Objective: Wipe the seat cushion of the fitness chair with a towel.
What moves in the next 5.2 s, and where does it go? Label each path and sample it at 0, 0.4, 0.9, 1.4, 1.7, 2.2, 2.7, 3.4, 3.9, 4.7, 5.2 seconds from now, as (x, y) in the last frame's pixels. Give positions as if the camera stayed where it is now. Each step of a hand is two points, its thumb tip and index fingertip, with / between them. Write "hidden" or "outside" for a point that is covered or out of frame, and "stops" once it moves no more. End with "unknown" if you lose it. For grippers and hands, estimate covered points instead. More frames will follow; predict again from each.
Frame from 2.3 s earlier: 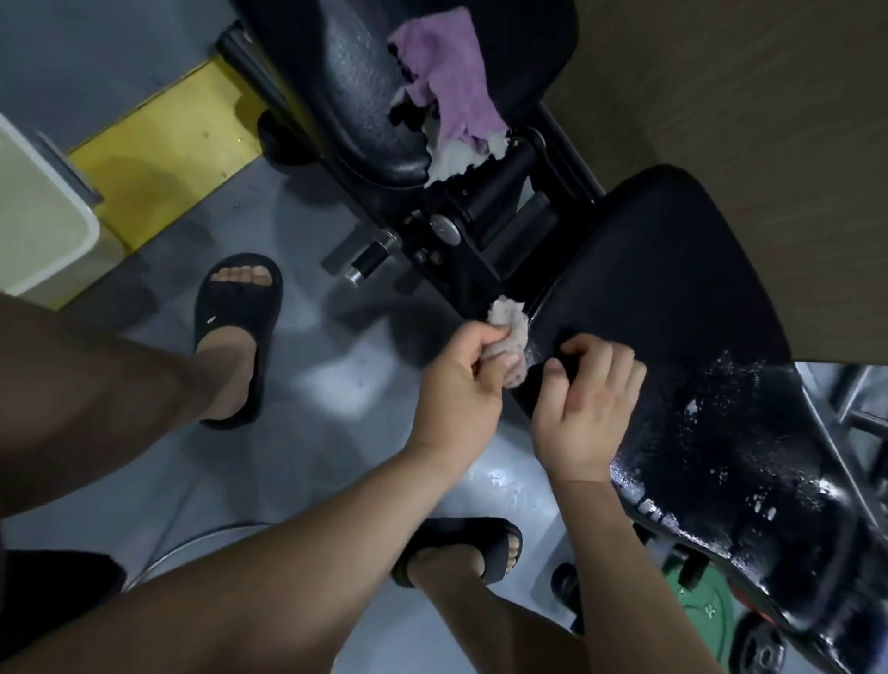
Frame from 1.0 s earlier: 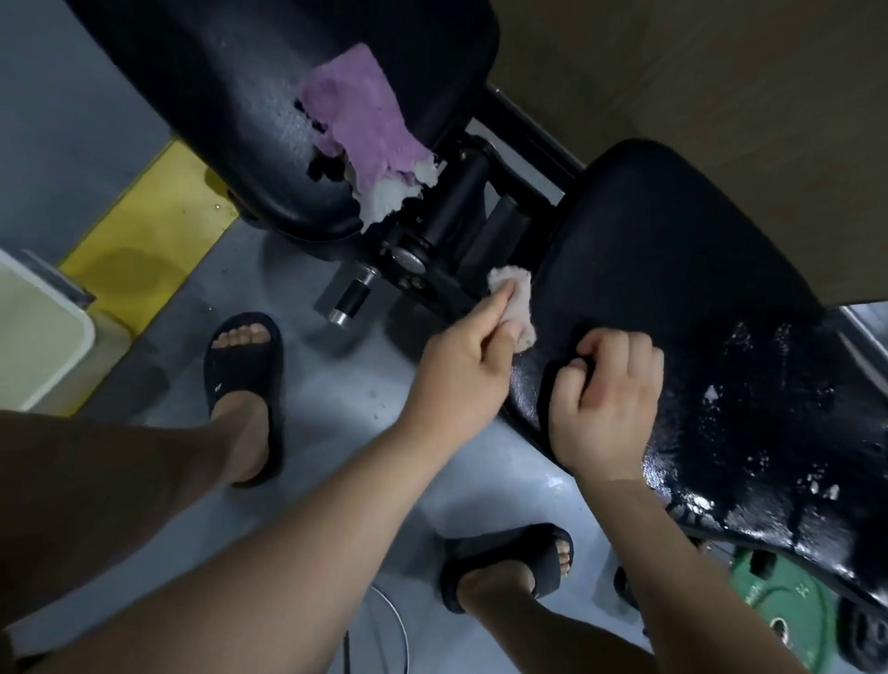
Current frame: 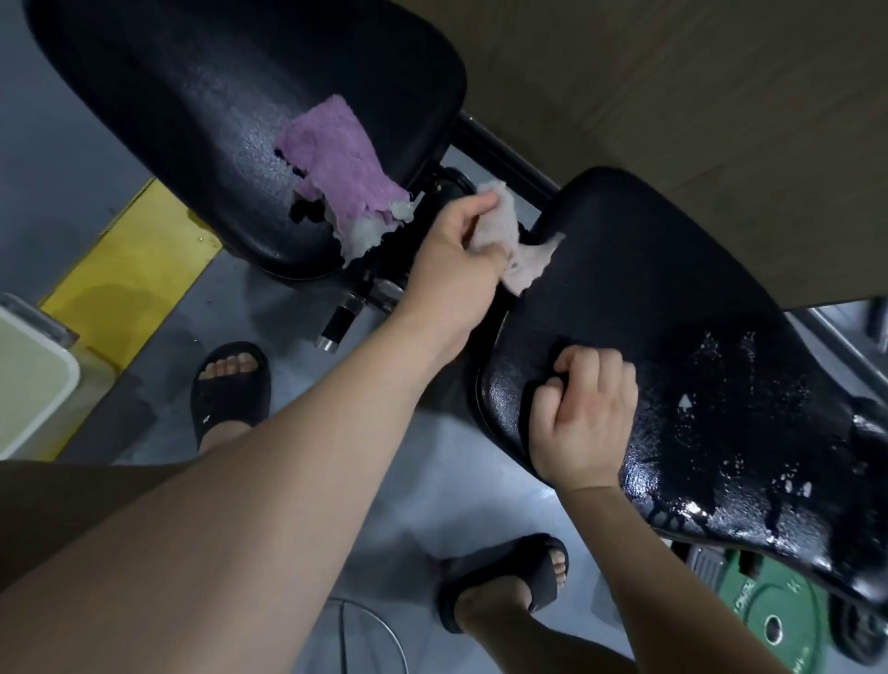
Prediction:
small white towel: (508, 239) (509, 283) (518, 265) (548, 224) (576, 180) (569, 175) (577, 168) (572, 221) (569, 230) (533, 330) (605, 343)
left hand: (507, 257)/(509, 203) (513, 306)/(511, 271) (499, 286)/(520, 254) (527, 238)/(552, 207) (550, 189)/(580, 166) (548, 184)/(577, 172) (564, 173)/(595, 175) (535, 241)/(567, 213) (528, 257)/(574, 221) (495, 355)/(547, 328) (557, 370)/(619, 339)
right hand: (557, 381)/(560, 368) (560, 382)/(562, 369) (555, 383)/(559, 370) (553, 385)/(560, 374) (552, 380)/(559, 368) (550, 381)/(557, 369) (553, 381)/(561, 368) (553, 379)/(562, 368) (554, 382)/(563, 373) (590, 481)/(577, 451) (658, 579)/(633, 575)

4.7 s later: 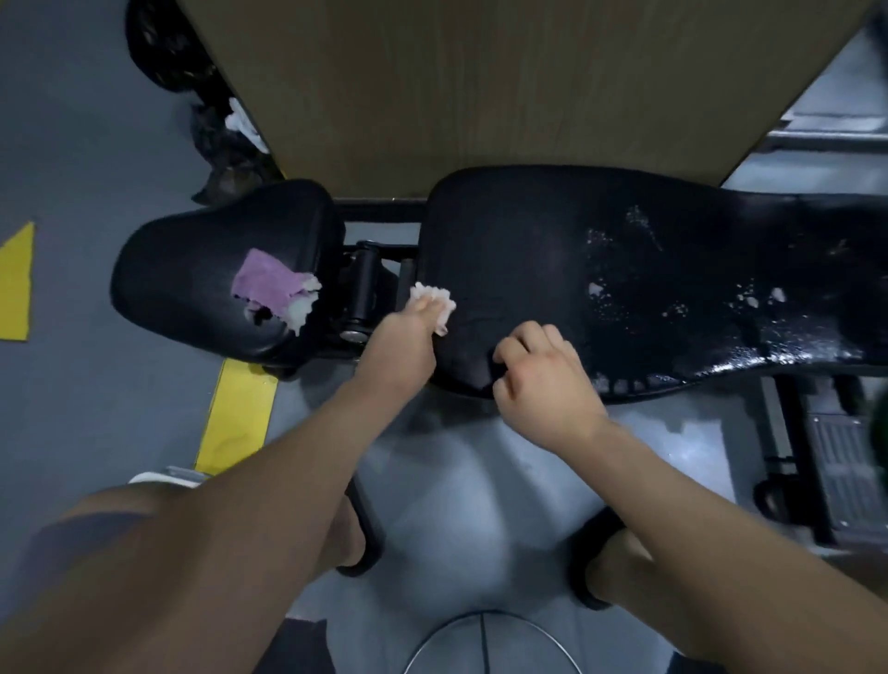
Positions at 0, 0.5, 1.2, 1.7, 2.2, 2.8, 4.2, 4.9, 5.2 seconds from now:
small white towel: (434, 304) (492, 284) (597, 374) (644, 363) (602, 382) (610, 414) (603, 357) (623, 374) (655, 366)
left hand: (417, 334)/(447, 298) (466, 320)/(506, 276) (579, 387)/(579, 367) (633, 368)/(644, 342) (615, 353)/(615, 369) (596, 352)/(608, 376) (530, 321)/(518, 295) (533, 327)/(517, 295) (537, 326)/(520, 295)
right hand: (509, 378)/(507, 366) (602, 423)/(593, 433) (657, 402)/(642, 388) (671, 364)/(676, 375) (645, 361)/(646, 367) (620, 398)/(629, 384) (612, 381)/(599, 353) (649, 403)/(625, 355) (677, 380)/(663, 356)

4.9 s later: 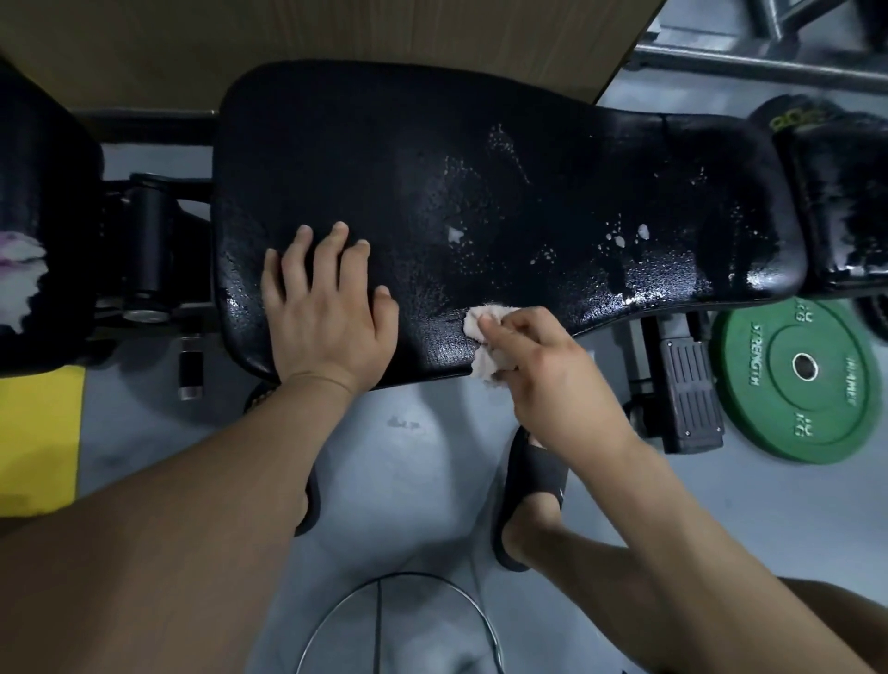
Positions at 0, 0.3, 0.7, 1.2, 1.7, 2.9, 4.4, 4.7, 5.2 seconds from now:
small white towel: (486, 336) (518, 323) (477, 310) (452, 270) (427, 302) (421, 267) (436, 293) (428, 221) (417, 244)
left hand: (375, 288)/(353, 246) (380, 288)/(356, 246) (378, 288)/(355, 246) (374, 291)/(353, 249) (373, 290)/(351, 247) (372, 288)/(352, 245) (371, 291)/(353, 246) (371, 291)/(355, 250) (349, 233)/(335, 200)
right hand: (514, 365)/(486, 313) (542, 338)/(527, 310) (493, 332)/(486, 299) (474, 295)/(453, 268) (449, 327)/(421, 300) (455, 287)/(420, 266) (470, 308)/(436, 282) (459, 231)/(431, 215) (445, 262)/(409, 244)

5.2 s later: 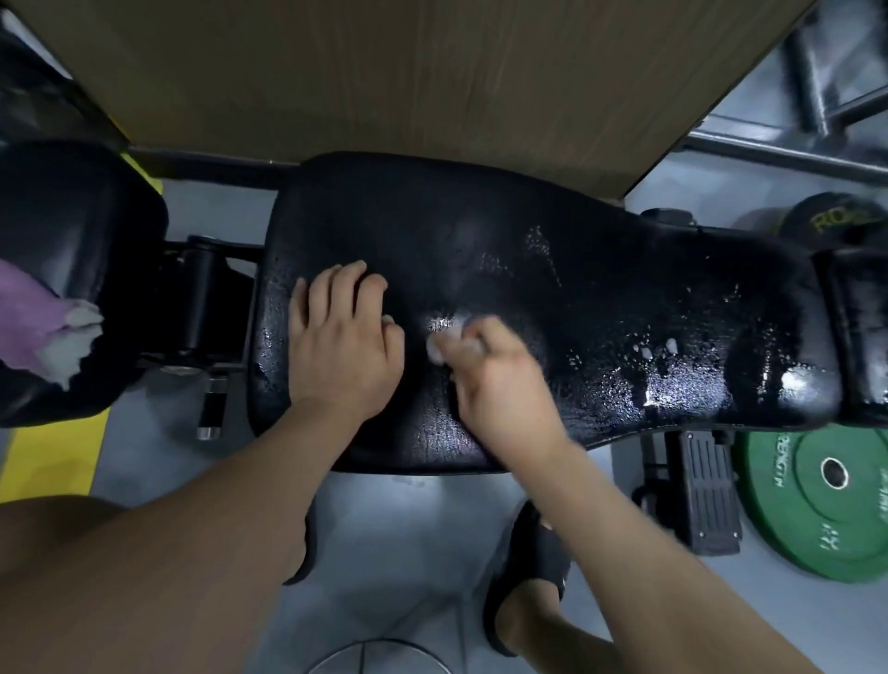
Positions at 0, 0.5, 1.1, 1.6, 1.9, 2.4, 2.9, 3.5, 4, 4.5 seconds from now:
small white towel: (443, 342) (430, 330) (428, 261) (411, 262) (426, 201) (392, 213) (406, 189) (457, 168) (415, 174) (457, 175)
right hand: (468, 362)/(435, 342) (457, 339)/(426, 322) (449, 276)/(424, 258) (438, 278)/(412, 250) (449, 215)/(426, 191) (416, 235)/(395, 217) (433, 210)/(409, 194) (458, 177)/(455, 177) (434, 184)/(416, 187) (474, 199)/(454, 200)

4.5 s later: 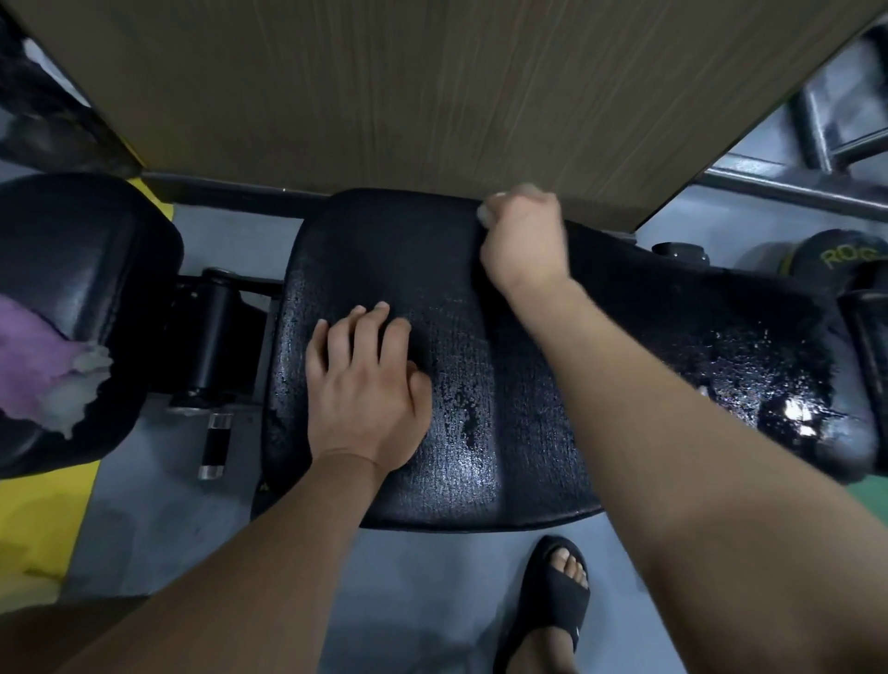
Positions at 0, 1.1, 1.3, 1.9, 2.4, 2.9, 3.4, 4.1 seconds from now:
small white towel: (488, 213) (493, 241) (487, 254) (449, 283) (446, 303) (460, 297) (463, 405) (565, 431)
right hand: (505, 236)/(486, 237) (517, 280)/(487, 267) (501, 297)/(472, 282) (473, 307)/(446, 304) (464, 327)/(438, 327) (482, 323)/(455, 322) (490, 442)/(460, 433) (582, 465)/(554, 438)

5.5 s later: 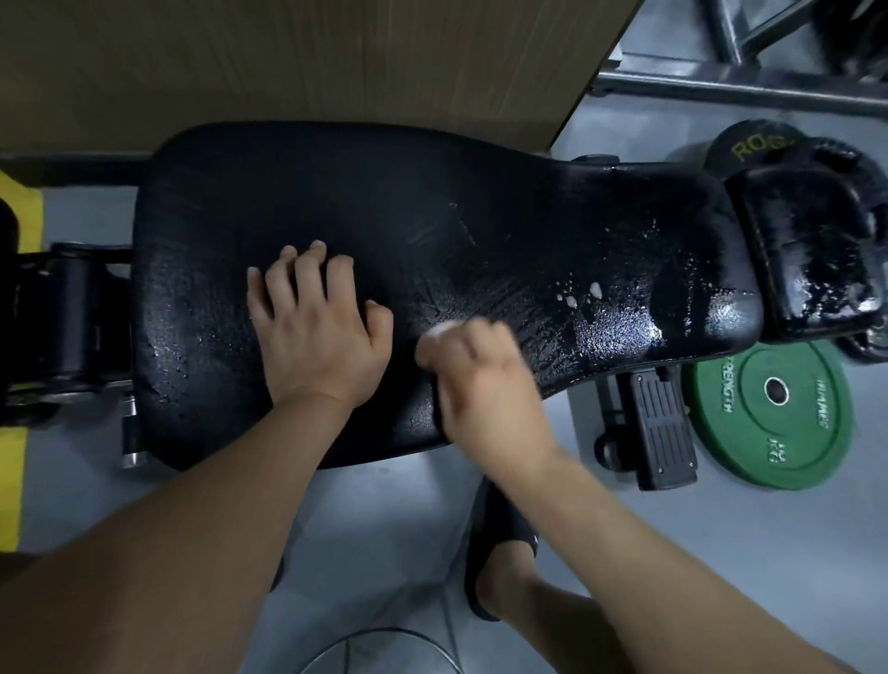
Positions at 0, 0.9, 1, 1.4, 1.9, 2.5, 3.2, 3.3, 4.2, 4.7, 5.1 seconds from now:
small white towel: (440, 332) (434, 294) (465, 232) (454, 234) (455, 193) (399, 254) (464, 265) (459, 283) (423, 213) (402, 259) (414, 262)
right hand: (459, 361)/(428, 349) (457, 309)/(431, 298) (485, 245)/(463, 237) (473, 250)/(449, 241) (475, 204)/(453, 199) (420, 270)/(396, 257) (465, 261)/(446, 239) (458, 253)/(455, 257) (446, 219)/(430, 213) (423, 265)/(405, 261) (429, 267)/(415, 267)

